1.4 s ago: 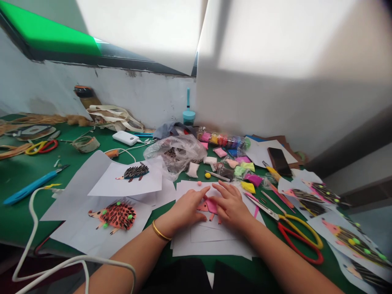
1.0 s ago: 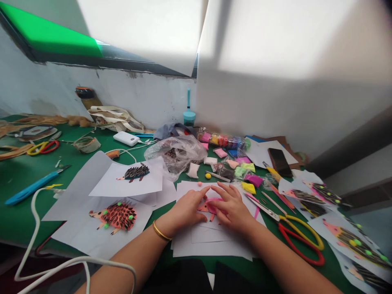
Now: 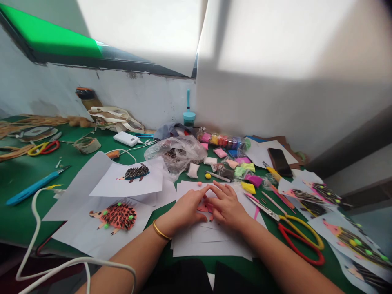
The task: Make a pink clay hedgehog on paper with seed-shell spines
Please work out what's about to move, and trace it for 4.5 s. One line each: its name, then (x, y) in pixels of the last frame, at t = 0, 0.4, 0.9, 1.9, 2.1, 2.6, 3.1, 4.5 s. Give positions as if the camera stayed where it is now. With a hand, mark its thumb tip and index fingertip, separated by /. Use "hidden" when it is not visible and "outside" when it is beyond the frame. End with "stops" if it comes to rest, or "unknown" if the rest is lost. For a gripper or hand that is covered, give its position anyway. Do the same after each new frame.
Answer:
left hand: (205, 222)/(212, 187) (205, 221)/(211, 187) (206, 221)/(211, 190) (205, 221)/(211, 190) (205, 221)/(211, 189) (205, 220)/(212, 190) (207, 218)/(216, 197) (220, 209)/(223, 193)
right hand: (214, 207)/(205, 200) (215, 207)/(206, 200) (218, 212)/(208, 207) (219, 216)/(210, 212) (219, 217)/(209, 210) (219, 213)/(208, 204) (232, 208)/(222, 200) (240, 212)/(228, 203)

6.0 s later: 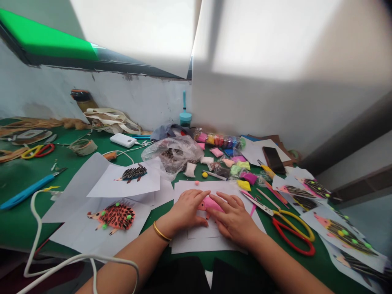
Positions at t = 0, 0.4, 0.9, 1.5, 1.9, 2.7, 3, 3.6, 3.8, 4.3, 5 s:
left hand: (207, 227)/(211, 193) (206, 227)/(210, 189) (207, 227)/(211, 190) (207, 228)/(215, 206) (206, 212)/(212, 203) (197, 200)/(204, 191) (197, 198)/(204, 188) (208, 193)/(207, 188) (214, 193)/(209, 193) (216, 196)/(212, 199) (212, 185)/(212, 194)
right hand: (217, 220)/(206, 209) (215, 219)/(204, 209) (223, 220)/(212, 214) (226, 215)/(215, 205) (234, 203)/(227, 191) (228, 197)/(226, 198) (228, 197)/(226, 199) (227, 194)/(226, 196) (225, 189)/(225, 191) (221, 191)/(218, 194) (219, 192)/(218, 198)

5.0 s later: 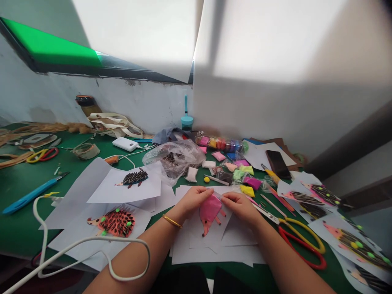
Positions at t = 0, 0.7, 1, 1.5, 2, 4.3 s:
left hand: (214, 191)/(215, 200) (215, 193)/(210, 205) (216, 197)/(210, 205) (216, 197)/(212, 205) (218, 199)/(215, 205) (219, 200)/(213, 206)

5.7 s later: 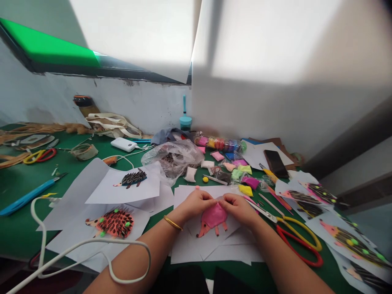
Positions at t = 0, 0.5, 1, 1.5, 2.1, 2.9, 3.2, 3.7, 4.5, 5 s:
left hand: (217, 201)/(214, 208) (217, 205)/(214, 209) (216, 203)/(212, 209) (217, 199)/(211, 207) (217, 201)/(210, 207) (212, 197)/(208, 205) (211, 196)/(208, 205) (211, 199)/(211, 205) (217, 203)/(207, 207) (214, 201)/(208, 207)

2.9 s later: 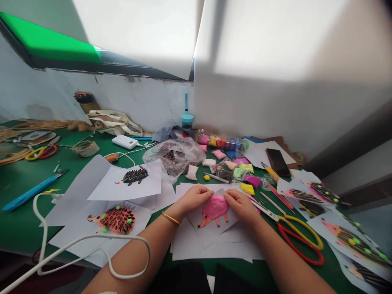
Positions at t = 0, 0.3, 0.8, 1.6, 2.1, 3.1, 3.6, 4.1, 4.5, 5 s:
white paper card with pink clay hedgehog: (214, 210) (215, 209) (214, 211) (212, 214) (213, 210) (216, 206) (216, 204) (218, 202) (218, 201) (216, 204)
left hand: (214, 194)/(210, 203) (213, 194)/(210, 203) (213, 197)/(212, 202) (218, 201)/(209, 205) (216, 199)/(209, 205) (212, 194)/(206, 204) (212, 194)/(206, 202) (213, 196)/(205, 202) (212, 196)/(202, 201) (213, 197)/(206, 203)
right hand: (224, 195)/(228, 204) (225, 194)/(228, 203) (223, 196)/(227, 204) (221, 197)/(226, 207) (223, 195)/(226, 204) (227, 191)/(230, 200) (228, 190)/(231, 199) (230, 188)/(232, 198) (231, 188)/(233, 197) (228, 191)/(229, 200)

